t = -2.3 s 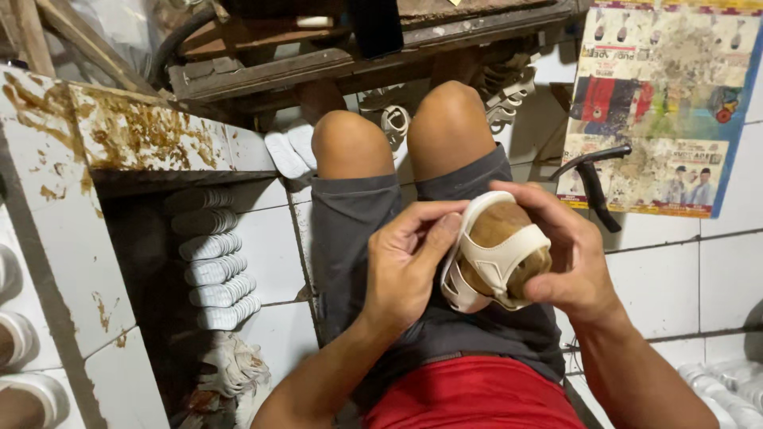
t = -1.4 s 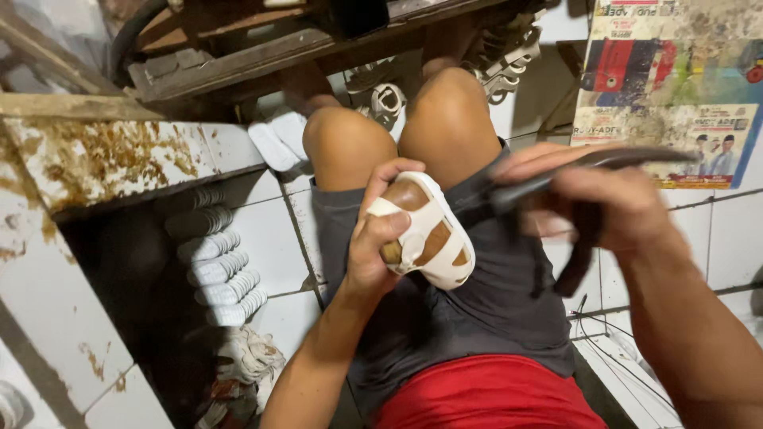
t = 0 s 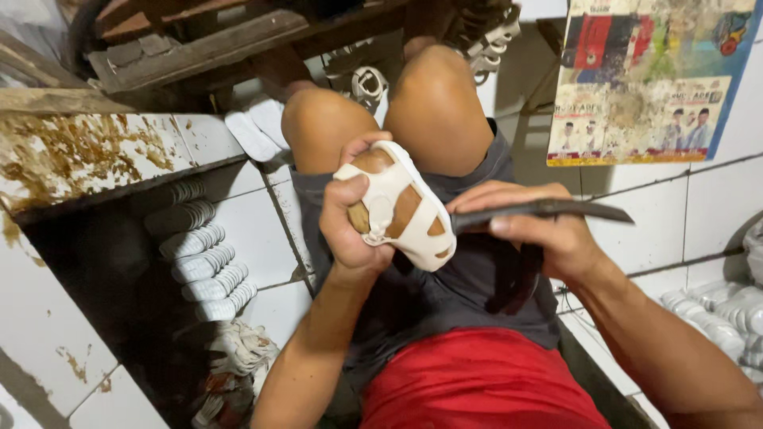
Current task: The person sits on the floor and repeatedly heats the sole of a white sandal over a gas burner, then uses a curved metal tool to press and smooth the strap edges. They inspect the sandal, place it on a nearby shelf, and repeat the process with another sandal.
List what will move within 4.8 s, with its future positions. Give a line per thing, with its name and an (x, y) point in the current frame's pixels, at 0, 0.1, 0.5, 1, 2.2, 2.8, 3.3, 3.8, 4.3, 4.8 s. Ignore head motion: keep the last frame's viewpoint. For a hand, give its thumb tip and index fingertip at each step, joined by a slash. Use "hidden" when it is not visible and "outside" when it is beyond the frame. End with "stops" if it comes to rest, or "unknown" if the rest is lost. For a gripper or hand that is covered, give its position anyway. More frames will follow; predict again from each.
white strapped sandal on a wooden last: (397, 206) (396, 204) (399, 199) (427, 263) (419, 230) (414, 220) stops
curved metal cobbler's hammer: (539, 219) (539, 226) (552, 245) (556, 187) (550, 224) (553, 250) (543, 244) (539, 213) (542, 209) (546, 200)
left hand: (354, 180)/(380, 136) (347, 177)/(376, 137) (328, 180)/(353, 144) (442, 278)/(432, 222) (409, 194)/(429, 192) (396, 185)/(421, 179) (418, 200)/(418, 179) (407, 195)/(418, 175) (421, 200)/(419, 180) (413, 195)/(419, 177)
right hand: (502, 230)/(468, 217) (509, 234)/(469, 221) (515, 236)/(482, 205) (512, 205)/(475, 199) (495, 247)/(472, 226) (499, 257)/(480, 236) (478, 248)/(461, 225) (484, 221)/(466, 198) (478, 207)/(467, 183) (486, 212)/(466, 189)

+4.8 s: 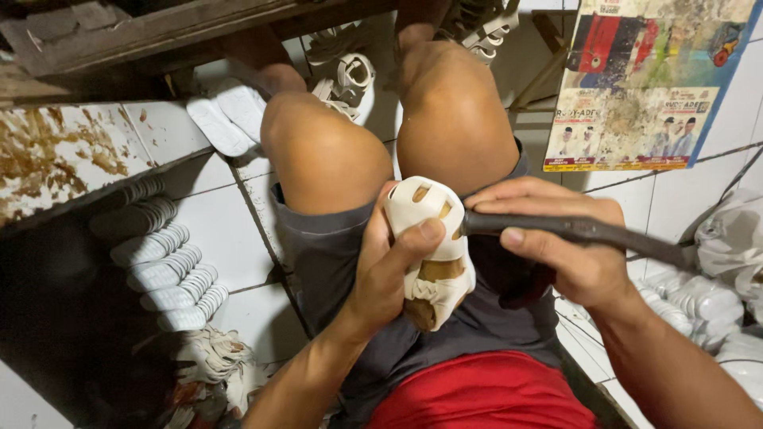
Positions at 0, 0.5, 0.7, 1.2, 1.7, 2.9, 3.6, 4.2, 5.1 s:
white strapped sandal on a wooden last: (430, 250) (434, 256) (438, 253) (458, 255) (467, 259) (383, 182) (386, 201) (386, 209) (422, 247)
curved metal cobbler's hammer: (578, 232) (591, 203) (603, 206) (621, 187) (619, 169) (583, 271) (569, 267) (574, 244) (595, 242)
left hand: (432, 222)/(431, 195) (459, 256)/(441, 217) (470, 269)/(444, 226) (486, 280)/(455, 233) (488, 289)/(462, 235) (389, 171)/(346, 128) (403, 201)/(313, 143) (425, 223)/(325, 163) (400, 241)/(394, 164)
right hand: (508, 240)/(485, 212) (532, 238)/(494, 214) (536, 245)/(499, 219) (540, 247)/(500, 230) (540, 239)/(503, 224) (519, 243)/(492, 207) (514, 258)/(483, 230) (524, 256)/(485, 236) (523, 250)/(487, 232)

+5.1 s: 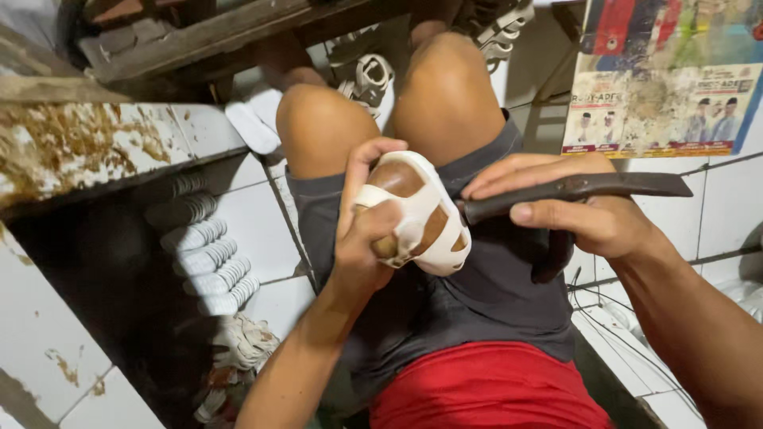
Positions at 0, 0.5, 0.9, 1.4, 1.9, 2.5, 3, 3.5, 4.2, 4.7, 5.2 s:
white strapped sandal on a wooden last: (415, 214) (416, 208) (414, 207) (412, 205) (418, 210) (485, 215) (498, 218) (490, 273) (472, 219) (399, 105) (413, 143)
curved metal cobbler's hammer: (572, 194) (569, 188) (570, 183) (551, 184) (577, 163) (612, 99) stops
left hand: (390, 204)/(391, 139) (410, 203)/(413, 149) (415, 199)/(418, 154) (415, 211)/(410, 152) (436, 235)/(429, 162) (526, 276)/(486, 155) (545, 280)/(504, 141) (519, 326)/(505, 233) (382, 195)/(405, 136) (410, 133)/(392, 62) (406, 144)/(401, 85)
right hand: (517, 220)/(482, 202) (498, 230)/(473, 210) (491, 214)/(472, 197) (493, 210)/(474, 188) (511, 207)/(484, 190) (597, 103)/(612, 78) (491, 264)/(530, 204) (491, 329)/(495, 202) (455, 272)/(489, 278) (407, 109)/(397, 23) (424, 151)/(407, 77)

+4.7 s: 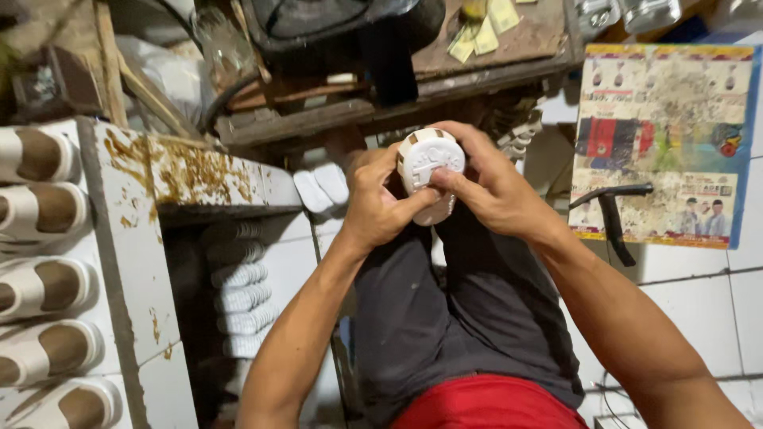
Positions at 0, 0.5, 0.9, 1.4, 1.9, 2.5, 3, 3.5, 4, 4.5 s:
white strapped sandal on a wooden last: (430, 174) (438, 198) (443, 211) (491, 254) (489, 258) (539, 271) (609, 197) (699, 204) (706, 176) (641, 120)
left hand: (437, 192)/(428, 147) (433, 199)/(433, 162) (440, 227)/(451, 182) (511, 278)/(465, 202) (492, 265)/(453, 239) (516, 297)/(484, 249) (467, 261)/(443, 201) (413, 244)/(412, 219) (419, 236)/(422, 218) (515, 213)/(487, 154)
right hand: (436, 177)/(434, 126) (445, 203)/(437, 155) (472, 230)/(467, 171) (491, 268)/(540, 254) (494, 278)/(531, 267) (544, 289)/(563, 288) (609, 230)/(648, 207) (704, 205)/(737, 204) (733, 192)/(686, 175) (667, 167)/(616, 153)

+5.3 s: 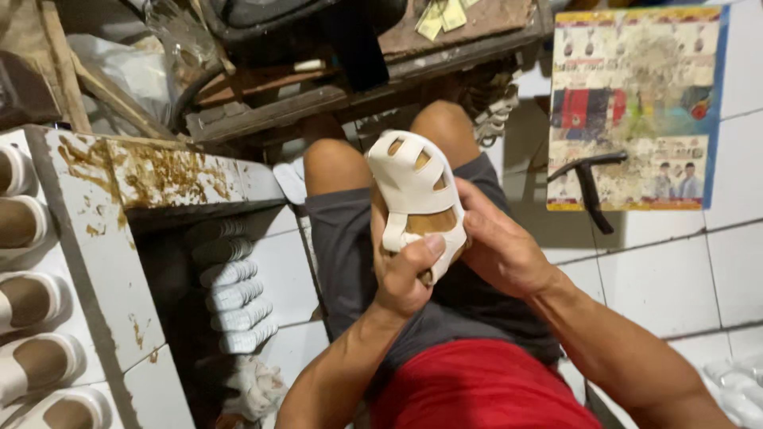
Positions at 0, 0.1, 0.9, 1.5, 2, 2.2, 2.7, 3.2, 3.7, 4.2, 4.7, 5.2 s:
white strapped sandal on a wooden last: (417, 203) (415, 204) outside outside outside outside outside outside outside hidden hidden hidden
white strapped sandal on a wooden last, without outsole: hidden hidden hidden hidden outside outside outside (298, 283) (452, 62) (512, 60) (492, 74) (471, 78)
white rubber sole: (288, 182) (288, 182) (288, 182) (288, 182) (288, 182) (288, 182) (288, 182) (288, 182) (288, 182) (292, 185) (301, 210) (260, 168)
left hand: (424, 246)/(406, 174) (426, 242)/(406, 170) outside outside outside outside outside (12, 363)/(14, 335) outside (292, 170)/(286, 170) (294, 198)/(301, 199) (259, 176)/(252, 146)
right hand: (471, 216)/(429, 187) (465, 215)/(431, 184) (468, 123)/(448, 119) (474, 129)/(455, 123) (480, 123)/(463, 123) (478, 123)/(462, 122) (438, 149)/(421, 125) (307, 309)/(271, 245) (476, 21)/(441, 35) (539, 40)/(501, 45) (530, 30)/(464, 33) (509, 31)/(448, 40)

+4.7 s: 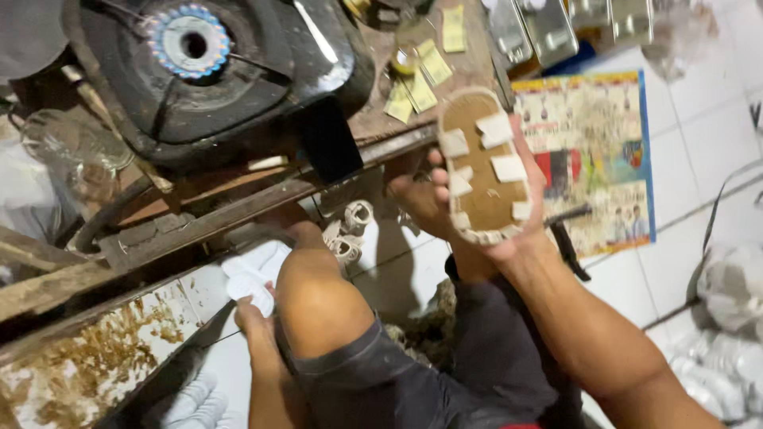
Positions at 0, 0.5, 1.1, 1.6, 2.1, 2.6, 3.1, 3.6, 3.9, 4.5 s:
white strapped sandal on a wooden last, without outsole: (484, 167) (465, 174) (449, 166) (442, 166) (446, 174) (297, 43) outside outside outside (286, 67)
white rubber sole: (248, 287) (203, 272) outside outside outside (112, 40) (267, 178) (246, 183) (243, 182) (248, 174)
left hand: (243, 284)/(250, 280) (213, 295)/(194, 255) outside outside (129, 26)/outside (148, 47)/outside (254, 166)/(258, 141) (210, 179)/(218, 152) (197, 178)/(213, 147) (175, 179)/(202, 127)
right hand: (521, 126)/(454, 130) (503, 131)/(438, 138) (486, 128)/(425, 132) (485, 124)/(420, 124) (479, 132)/(419, 137) (304, 16)/(301, 28) outside outside (86, 4)/outside (266, 31)/(280, 39)

